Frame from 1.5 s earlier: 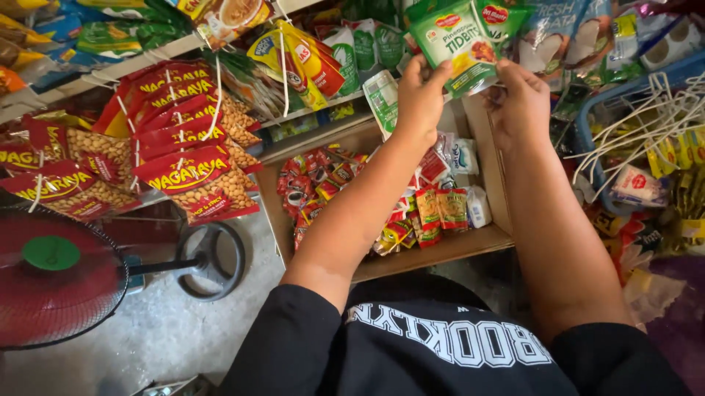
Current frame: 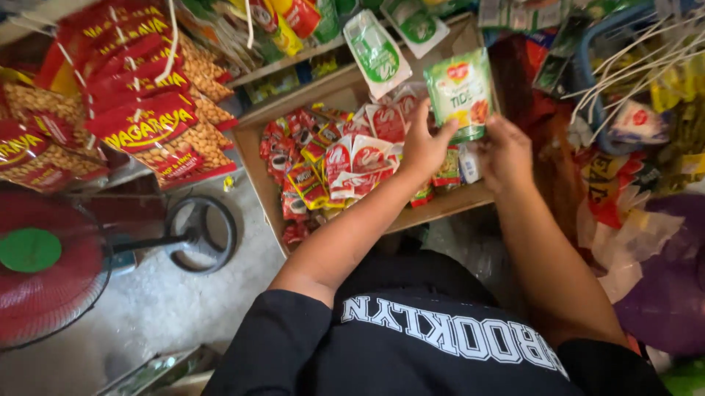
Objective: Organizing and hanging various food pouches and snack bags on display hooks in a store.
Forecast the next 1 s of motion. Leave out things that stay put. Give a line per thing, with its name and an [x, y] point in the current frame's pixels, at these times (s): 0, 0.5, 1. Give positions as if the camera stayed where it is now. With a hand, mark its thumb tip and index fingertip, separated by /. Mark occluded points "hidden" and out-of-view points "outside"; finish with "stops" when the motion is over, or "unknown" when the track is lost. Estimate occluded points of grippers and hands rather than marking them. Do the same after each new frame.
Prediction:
green Del Monte pineapple tidbits pouch: [460, 95] [419, 148] [422, 143]
left hand: [457, 122]/[436, 99] [418, 160]/[402, 139] [400, 107]/[400, 103]
right hand: [493, 119]/[486, 114] [439, 168]/[436, 153] [428, 109]/[423, 116]

